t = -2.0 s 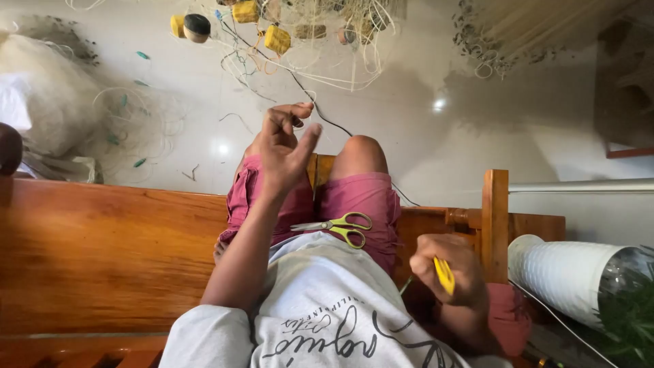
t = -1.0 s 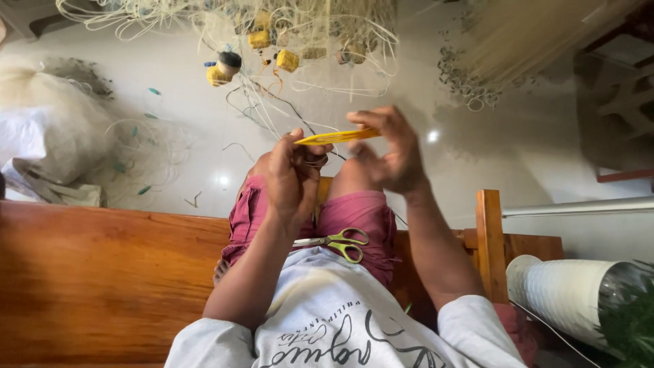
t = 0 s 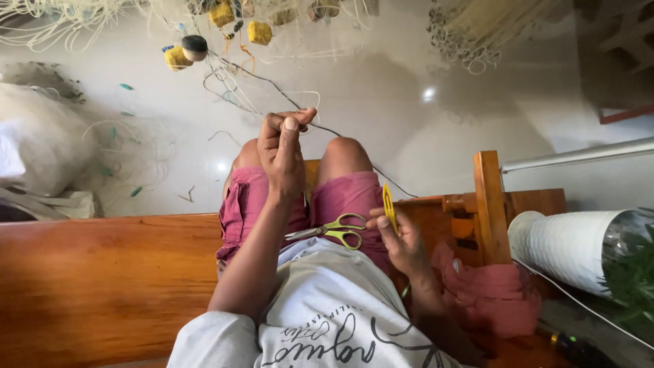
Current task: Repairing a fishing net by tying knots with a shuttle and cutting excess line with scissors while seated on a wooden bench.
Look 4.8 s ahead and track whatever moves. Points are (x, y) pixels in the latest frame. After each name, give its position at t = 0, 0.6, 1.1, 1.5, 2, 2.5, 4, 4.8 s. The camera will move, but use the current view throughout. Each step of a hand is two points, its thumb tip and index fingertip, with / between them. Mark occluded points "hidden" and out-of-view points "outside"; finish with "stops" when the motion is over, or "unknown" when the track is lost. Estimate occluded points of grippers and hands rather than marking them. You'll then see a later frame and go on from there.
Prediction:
yellow netting shuttle: (389, 208) (372, 231) (394, 215) (339, 229) (408, 211) (364, 171) (410, 177) (642, 115)
green-handled scissors: (330, 229) (330, 229) (330, 229) (326, 232) (393, 199) (356, 154) (337, 242) (337, 242)
pale yellow fishing net with floats: (255, 10) (257, 23) (258, 18) (249, 18) (235, 7) outside outside outside
left hand: (291, 119)/(296, 131) (310, 120)/(288, 146) (291, 128)/(277, 144) (292, 128)/(266, 148) (288, 177)/(257, 150) (322, 211)/(284, 163) (387, 145)/(385, 148) (305, 19)/(296, 21)
right hand: (381, 218)/(372, 212) (364, 244)/(369, 263) (383, 213)/(387, 213) (351, 241)/(343, 222) (378, 208)/(379, 187) (365, 165)/(365, 137) (383, 181)/(378, 183) (609, 72)/(600, 80)

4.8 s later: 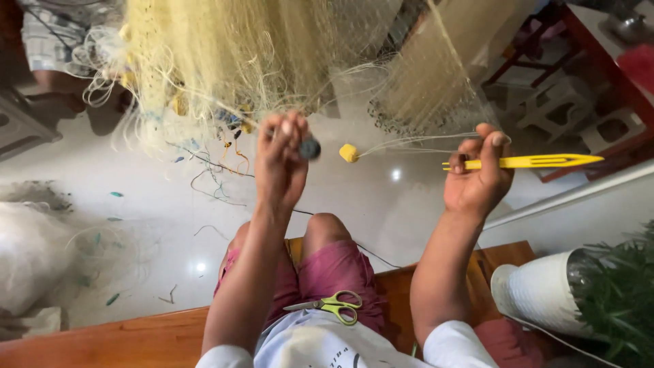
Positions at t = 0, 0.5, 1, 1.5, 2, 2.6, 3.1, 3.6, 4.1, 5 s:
yellow netting shuttle: (523, 162) (490, 154) (377, 181) (494, 170) (473, 160) (389, 181) (459, 176) (531, 180) (458, 132) (532, 134)
pale yellow fishing net with floats: (235, 61) (242, 73) (233, 76) (235, 63) (246, 66) (251, 74) (247, 61) (244, 52) (253, 44) (213, 56)
left hand: (287, 123)/(281, 125) (313, 198)/(300, 188) (352, 197)/(341, 180) (254, 105)/(253, 102) (266, 198)/(271, 187) (341, 184)/(346, 174) (212, 98)/(212, 100) (252, 45)/(263, 33) (241, 60)/(247, 54) (223, 76)/(228, 67)
right hand: (493, 138)/(490, 143) (467, 134)/(460, 130) (381, 183)/(342, 175) (460, 158)/(457, 158) (447, 150)/(441, 155) (387, 181)/(354, 181) (444, 158)/(433, 150) (531, 158)/(517, 146) (436, 115)/(425, 113) (541, 105)/(527, 97)

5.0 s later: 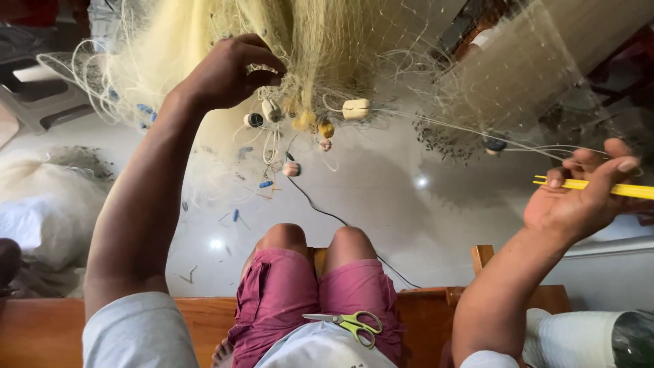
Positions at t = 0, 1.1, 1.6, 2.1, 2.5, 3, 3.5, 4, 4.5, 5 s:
yellow netting shuttle: (613, 188) (586, 181) (570, 172) (627, 210) (604, 199) (552, 187) (506, 202) (527, 219) (548, 220) (533, 208)
pale yellow fishing net with floats: (276, 61) (273, 70) (273, 73) (283, 72) (294, 59) (300, 57) (311, 72) (307, 101) (294, 116) (307, 89)
left hand: (280, 79)/(286, 71) (267, 78)/(259, 92) (280, 72)/(275, 75) (174, 42)/(163, 15) (363, 183)/(376, 177) (312, 176)/(314, 172) (300, 203)/(296, 201) (269, 235)/(263, 231) (251, 252)/(248, 248) (253, 260)/(252, 254)
right hand: (633, 160)/(612, 145) (625, 153)/(610, 142) (576, 143)/(556, 132) outside/(646, 196) (584, 178)/(564, 169) (538, 169)/(526, 159) (499, 186)/(487, 181) (518, 206)/(506, 201) (534, 205)/(527, 201) (519, 193)/(513, 190)

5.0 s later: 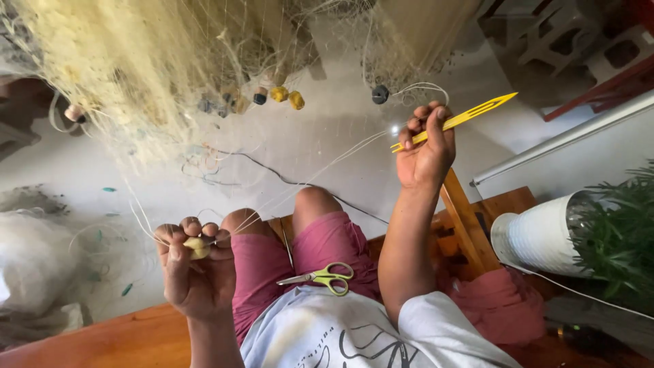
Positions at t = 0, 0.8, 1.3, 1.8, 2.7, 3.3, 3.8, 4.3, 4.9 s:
yellow netting shuttle: (455, 121) (481, 121) (410, 133) (430, 157) (463, 124) (425, 137) (514, 121) (438, 123) (461, 132)
pale yellow fishing net with floats: (174, 56) (181, 43) (200, 52) (167, 52) (193, 53) (209, 46) (196, 26) (177, 45) (177, 82)
left hand: (182, 247)/(179, 242) (256, 210)/(248, 201) (345, 191)/(334, 179) (356, 165)/(352, 145) (266, 203)/(271, 193) (379, 175)/(386, 167) (221, 117)/(229, 102) (196, 195)/(199, 178) (225, 220)/(212, 221)
right hand: (439, 109)/(434, 108) (467, 106)/(464, 104) (411, 120)/(392, 126) (412, 144)/(391, 140) (455, 106)/(436, 109) (431, 136)/(390, 119) (501, 102)/(487, 91) (429, 106)/(418, 102) (450, 111)/(446, 105)

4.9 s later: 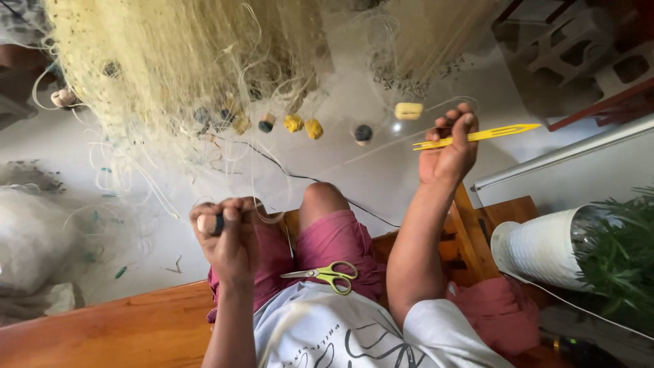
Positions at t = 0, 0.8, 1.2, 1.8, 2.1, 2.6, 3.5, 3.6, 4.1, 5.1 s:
yellow netting shuttle: (477, 136) (489, 133) (520, 121) (504, 124) (531, 130) (531, 122) (375, 148) (392, 138) (421, 161) (391, 156)
pale yellow fishing net with floats: (189, 61) (208, 49) (209, 51) (190, 53) (173, 37) (170, 32) (194, 18) (196, 17) (204, 15) (173, 46)
left hand: (231, 211)/(216, 210) (268, 231)/(269, 222) (217, 214)/(229, 206) (232, 189)/(245, 158) (305, 141)/(304, 97) (277, 124)/(289, 112) (316, 159)/(328, 151) (321, 157)/(332, 149) (287, 127)/(297, 121) (304, 127)/(276, 144)
right hand: (469, 114)/(464, 107) (482, 110)/(478, 107) (513, 97)/(505, 91) (497, 101)/(490, 93) (521, 107)/(515, 97) (523, 100)/(515, 90) (394, 152)/(341, 143) (387, 139)/(358, 134) (401, 147)/(390, 144) (374, 144)/(363, 144)

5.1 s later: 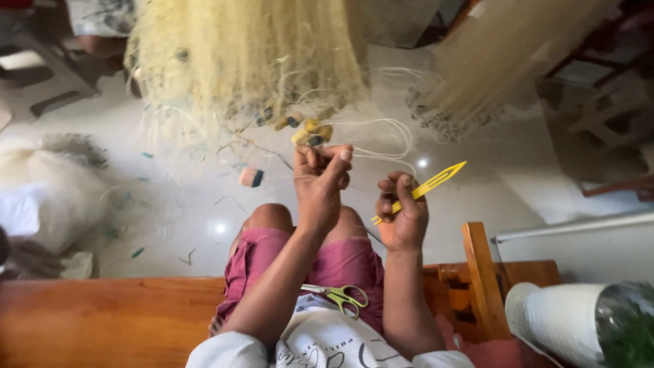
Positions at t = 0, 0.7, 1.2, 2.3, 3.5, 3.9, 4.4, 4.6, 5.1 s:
yellow netting shuttle: (420, 191) (344, 287) (350, 266) (386, 203) (389, 193) (392, 203) (330, 288) (329, 295) (412, 181)
green-handled scissors: (335, 293) (335, 292) (348, 276) (342, 202) (342, 194) (348, 197) (327, 295) stops
pale yellow fishing net with floats: (245, 61) (253, 53) (251, 57) (232, 87) (242, 78) (240, 79) (240, 81) (236, 77) (238, 62)
left hand: (344, 150)/(315, 161) (325, 143)/(308, 163) (307, 142)/(295, 162) (295, 162)/(290, 186) (290, 157)/(284, 179) (291, 158)/(280, 176) (281, 162)/(276, 171) (289, 165)/(275, 172) (362, 181)/(334, 177)
right hand: (405, 177)/(395, 175) (352, 306)/(348, 289) (363, 282)/(345, 270) (365, 232)/(344, 205) (370, 221)/(347, 195) (370, 226)/(353, 199) (346, 298)/(331, 284) (344, 303)/(328, 289) (401, 194)/(396, 182)

